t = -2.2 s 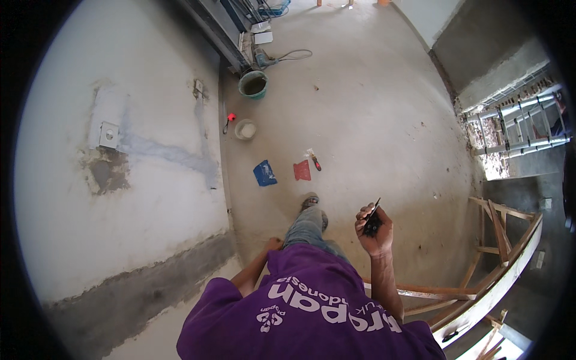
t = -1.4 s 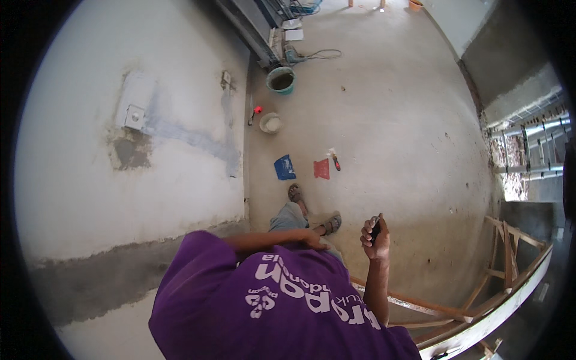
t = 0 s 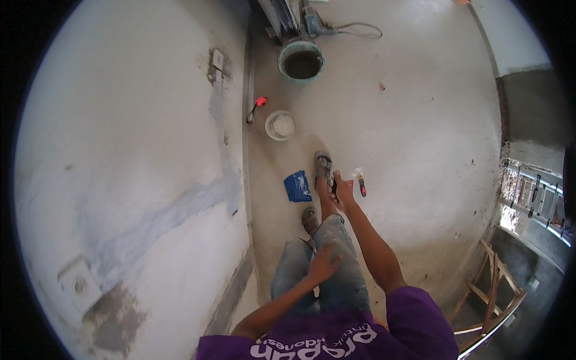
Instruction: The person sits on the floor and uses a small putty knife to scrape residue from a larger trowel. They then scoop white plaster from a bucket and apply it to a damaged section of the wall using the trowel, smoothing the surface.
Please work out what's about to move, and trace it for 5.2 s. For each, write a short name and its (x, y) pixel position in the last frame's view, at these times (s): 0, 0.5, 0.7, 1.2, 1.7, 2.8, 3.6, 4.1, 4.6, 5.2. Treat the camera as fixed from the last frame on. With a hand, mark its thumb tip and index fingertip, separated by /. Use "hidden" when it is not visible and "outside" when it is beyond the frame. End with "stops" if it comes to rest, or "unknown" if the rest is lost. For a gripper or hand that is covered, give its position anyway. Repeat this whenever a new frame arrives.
bunch of black screws: (335, 186) (321, 133) (319, 121) (307, 109) stops
red utility knife: hidden hidden hidden hidden hidden outside outside outside outside (365, 325)
left hand: (341, 258)/(335, 246) (362, 227)/(364, 218) (365, 212)/(369, 207) (356, 210)/(361, 204) (277, 264)/(273, 260) (214, 278)/(210, 273) (320, 285)/(313, 277) (331, 319)/(328, 309) (314, 342)/(308, 335) (324, 337)/(308, 328)
right hand: (337, 172)/(332, 186) (324, 124)/(322, 134) (322, 115)/(319, 122) (320, 119)/(321, 121) (363, 279)/(360, 277) (304, 356)/(303, 349) outside outside (356, 335)/(353, 337) (358, 325)/(359, 330)

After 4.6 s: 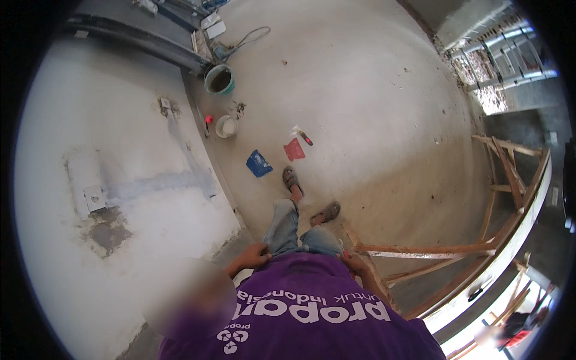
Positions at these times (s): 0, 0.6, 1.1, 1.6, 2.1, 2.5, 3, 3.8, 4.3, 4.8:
red utility knife: (395, 283) (331, 234) (346, 235) (319, 144) (318, 127) (304, 132) (304, 76) (331, 91) (305, 120) (310, 111)
putty knife with red and black handle: (303, 136) (303, 136) (303, 136) (303, 136) (304, 128) (295, 127) (289, 81) (294, 103) (295, 119) (288, 123)
left hand: (271, 257)/(266, 254) (273, 245)/(263, 245) (290, 224)/(284, 231) (311, 146)/(304, 148) (309, 129)/(304, 129) (298, 133)/(298, 128) (291, 83)/(293, 77) (294, 108)/(296, 103) (295, 126)/(297, 123) (289, 129)/(291, 125)
right hand: (339, 257)/(343, 264) (328, 240)/(336, 248) (341, 243)/(349, 248) (321, 150)/(320, 152) (318, 126)/(317, 127) (305, 129)/(310, 128) (304, 76)/(310, 74) (328, 88)/(332, 94) (306, 116)/(313, 119) (308, 110)/(315, 115)

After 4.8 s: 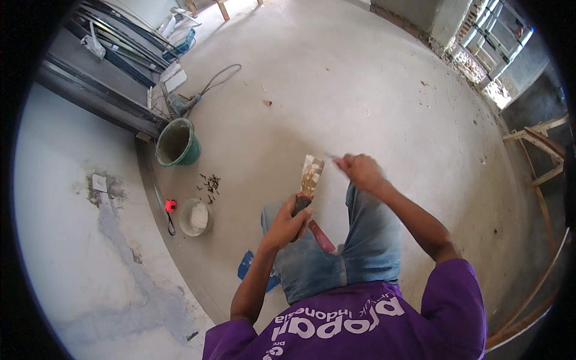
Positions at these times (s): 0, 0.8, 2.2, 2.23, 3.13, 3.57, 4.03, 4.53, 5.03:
red utility knife: (343, 162) (362, 171) (348, 208) (348, 213) (369, 196) (342, 214) (346, 207) (355, 190) (360, 181)
putty knife with red and black handle: (305, 196) (320, 222) (339, 220) (340, 220) (329, 214) (329, 215) (333, 214) (332, 221) (329, 223)
left hand: (309, 211)/(311, 201) (317, 226)/(318, 223) (331, 226)/(334, 224) (332, 227)/(334, 224) (326, 220)/(321, 219) (329, 224)/(324, 218) (333, 223)/(327, 219) (330, 228)/(324, 226) (326, 231)/(323, 229)
right hand: (338, 162)/(350, 169) (356, 175)/(361, 183) (345, 216)/(349, 216) (344, 217)/(349, 216) (371, 195)/(366, 195) (339, 214)/(350, 214) (342, 209)/(354, 209) (355, 183)/(360, 187) (354, 185)/(361, 191)

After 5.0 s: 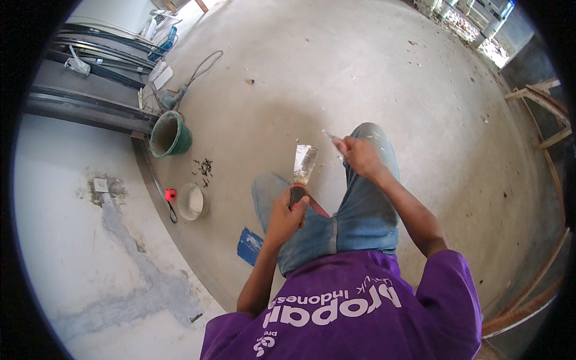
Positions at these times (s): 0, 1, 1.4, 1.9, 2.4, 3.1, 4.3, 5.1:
red utility knife: (340, 143) (326, 174) (327, 187) (333, 167) (355, 134) (344, 162) (329, 145) (327, 149)
putty knife with red and black handle: (299, 186) (301, 186) (303, 189) (304, 188) (297, 188) (261, 133) (291, 144) (296, 151)
left hand: (305, 197)/(304, 196) (296, 192)/(304, 198) (307, 195)/(311, 197) (309, 194)/(311, 197) (300, 193)/(305, 197) (234, 140)/(229, 140) (280, 73)/(286, 87) (284, 85)/(289, 97)
right hand: (333, 147)/(344, 154) (324, 171)/(334, 170) (322, 183)/(337, 183) (327, 170)/(342, 174) (347, 133)/(350, 143) (337, 166)/(340, 158) (324, 146)/(339, 144) (323, 151)/(341, 150)

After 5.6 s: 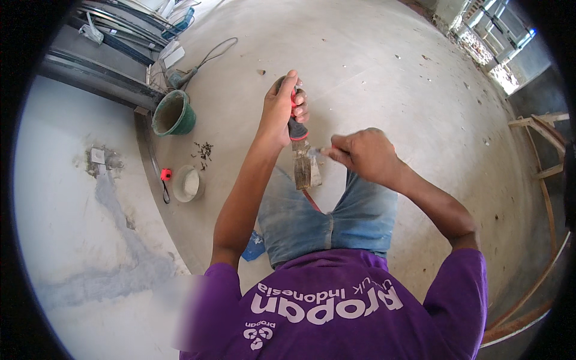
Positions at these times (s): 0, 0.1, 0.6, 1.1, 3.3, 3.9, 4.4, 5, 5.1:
red utility knife: (333, 151) (333, 149) (332, 150) (331, 153) (356, 134) (356, 145) (328, 169) (336, 163) (330, 166)
putty knife with red and black handle: (299, 138) (302, 137) (300, 134) (297, 128) (274, 115) (299, 169) (297, 183) (284, 180) (286, 181)
left hand: (294, 71)/(298, 84) (299, 72)/(303, 85) (294, 70)/(299, 83) (288, 65)/(292, 78) (243, 63)/(250, 71) (272, 170)/(281, 172) (302, 186)/(305, 176) (291, 180)/(292, 176) (293, 182)/(295, 178)
right hand: (328, 158)/(343, 155) (328, 153)/(343, 150) (326, 153)/(341, 152) (325, 156)/(342, 156) (354, 140)/(360, 135) (339, 149)/(341, 153) (330, 172)/(334, 170) (337, 165)/(337, 172) (330, 169)/(334, 175)

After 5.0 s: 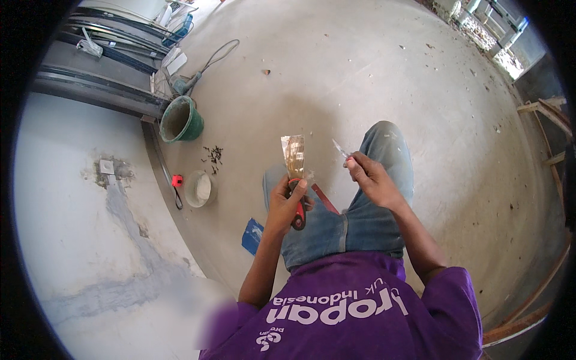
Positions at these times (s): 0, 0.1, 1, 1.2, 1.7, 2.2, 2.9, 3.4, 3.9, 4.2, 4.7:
red utility knife: (349, 159) (343, 163) (334, 168) (334, 165) (341, 154) (360, 148) (353, 168) (335, 167) (334, 167) (334, 171) (330, 160)
putty knife with red and black handle: (296, 180) (299, 181) (308, 183) (309, 186) (310, 189) (312, 186) (274, 154) (298, 153) (295, 148) (290, 144) (286, 138)
left hand: (303, 180)/(304, 175) (306, 182)/(308, 177) (314, 185)/(318, 180) (316, 187)/(319, 183) (317, 190)/(320, 186) (311, 193)/(314, 182) (246, 124)/(251, 117) (291, 106)/(299, 100) (285, 102)/(294, 97) (278, 98)/(288, 94) (272, 94)/(280, 91)
right hand: (350, 162)/(351, 169) (343, 166)/(348, 172) (328, 169)/(345, 167) (327, 167)/(343, 167) (333, 159)/(347, 161) (340, 156)/(345, 161) (350, 160)/(346, 173) (325, 168)/(337, 167) (324, 172)/(334, 168) (326, 173)/(335, 167) (323, 166)/(333, 162)

